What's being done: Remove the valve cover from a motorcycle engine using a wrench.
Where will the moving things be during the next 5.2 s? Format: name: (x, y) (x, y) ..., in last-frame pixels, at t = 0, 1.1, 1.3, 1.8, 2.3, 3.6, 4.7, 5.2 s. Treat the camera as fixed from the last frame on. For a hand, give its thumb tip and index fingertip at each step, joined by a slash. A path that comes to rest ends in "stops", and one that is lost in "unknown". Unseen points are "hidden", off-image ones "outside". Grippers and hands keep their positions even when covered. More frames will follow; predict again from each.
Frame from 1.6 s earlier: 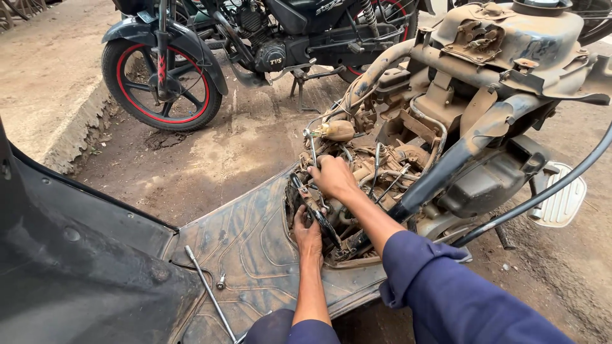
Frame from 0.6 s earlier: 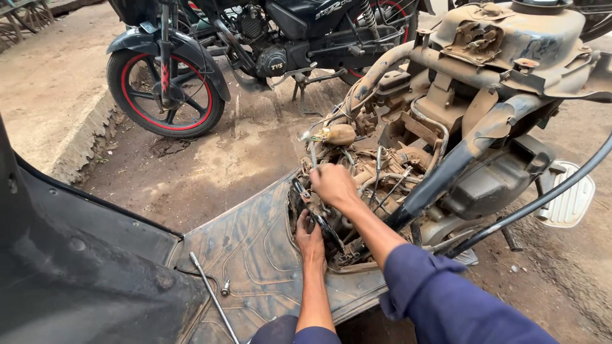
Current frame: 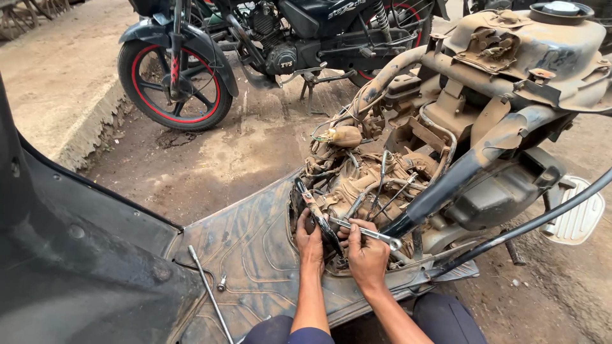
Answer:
silver ring wrench: (368, 233) (347, 179) (356, 245) (352, 252) (312, 164) (354, 176) (358, 175) (366, 252)
right hand: (353, 226)/(351, 220) (333, 189)/(332, 192) (344, 232)/(343, 225) (343, 243)/(343, 233) (314, 178)/(320, 181) (334, 195)/(334, 197) (341, 196)/(339, 199) (349, 240)/(348, 231)

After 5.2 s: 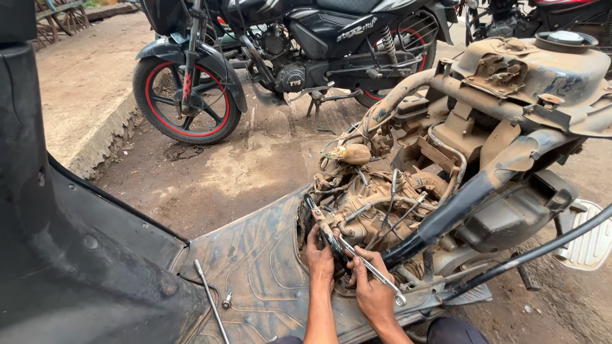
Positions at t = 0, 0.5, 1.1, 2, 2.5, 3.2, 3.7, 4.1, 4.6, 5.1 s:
silver ring wrench: (371, 269) (322, 188) (343, 186) (326, 242) (327, 251) (326, 242) (328, 246) (328, 251) (323, 240) (219, 314)
left hand: (336, 231)/(319, 224) (330, 232)/(317, 221) (335, 231)/(318, 220) (328, 236)/(319, 227) (322, 231)/(321, 227) (321, 231)/(321, 226) (324, 230)/(323, 228) (331, 234)/(325, 227) (331, 236)/(326, 227) (340, 240)/(333, 230)
right hand: (355, 257)/(354, 247) (326, 195)/(336, 198) (354, 192)/(349, 186) (345, 232)/(341, 221) (349, 237)/(344, 226) (344, 232)/(347, 226) (350, 235)/(343, 222) (343, 237)/(342, 225) (342, 233)/(336, 224) (241, 312)/(225, 297)

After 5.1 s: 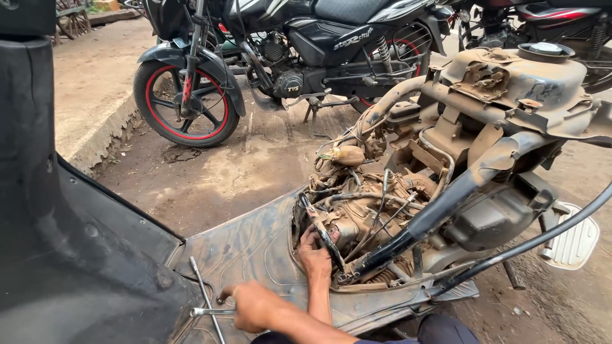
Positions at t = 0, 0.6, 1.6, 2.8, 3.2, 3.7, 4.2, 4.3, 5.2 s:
silver ring wrench: (220, 312) (229, 330) stops
left hand: (338, 242)/(332, 233) (338, 237)/(331, 228) (332, 235)/(326, 231) (325, 236)/(324, 233) (312, 237)/(319, 230) (329, 232)/(319, 232) (328, 230)/(320, 231) (328, 230)/(322, 230) (325, 227)/(324, 227)
right hand: (241, 310)/(225, 296) (341, 233)/(337, 225) (345, 245)/(340, 225) (344, 242)/(337, 221) stops

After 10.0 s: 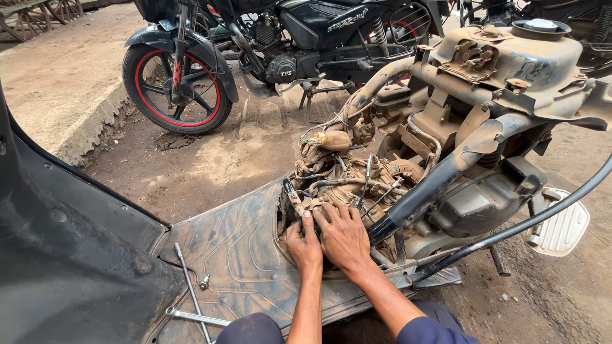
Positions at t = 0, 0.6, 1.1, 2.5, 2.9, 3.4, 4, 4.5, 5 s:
left hand: (307, 213)/(308, 221) (309, 212)/(308, 219) (310, 212)/(311, 219) (308, 215)/(310, 220) (309, 215)/(310, 218) (309, 215)/(310, 221) (308, 215)/(310, 218) (307, 215)/(312, 218) (293, 217)/(302, 213)
right hand: (323, 227)/(318, 207) (324, 225)/(320, 207) (324, 226)/(319, 207) (325, 229)/(320, 209) (324, 229)/(322, 211) (324, 230)/(320, 212) (324, 229)/(321, 209) (325, 232)/(317, 214) (331, 244)/(313, 215)

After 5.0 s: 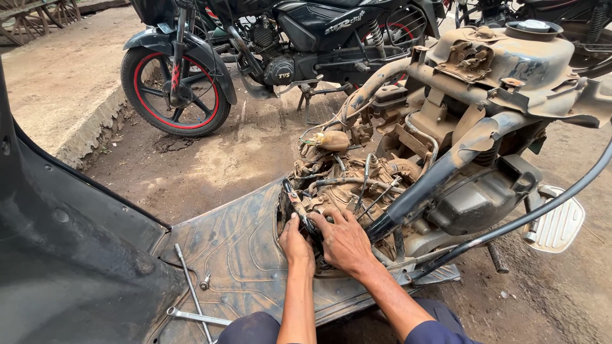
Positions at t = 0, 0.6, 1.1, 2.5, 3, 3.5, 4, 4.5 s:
valve cover bolt: hidden (229, 227) hidden (230, 261) stops
left hand: (292, 215)/(301, 211) (233, 233)/(233, 226) (262, 242)/(236, 238) (330, 238)/(322, 201) (326, 236)/(310, 202) (328, 232)/(308, 197) stops
right hand: (330, 240)/(311, 212) (323, 235)/(321, 225) (334, 209)/(328, 205) (337, 186)/(334, 179) (331, 188)/(331, 181) (340, 210)/(352, 208) (343, 211)/(348, 209) (337, 189)/(332, 167)

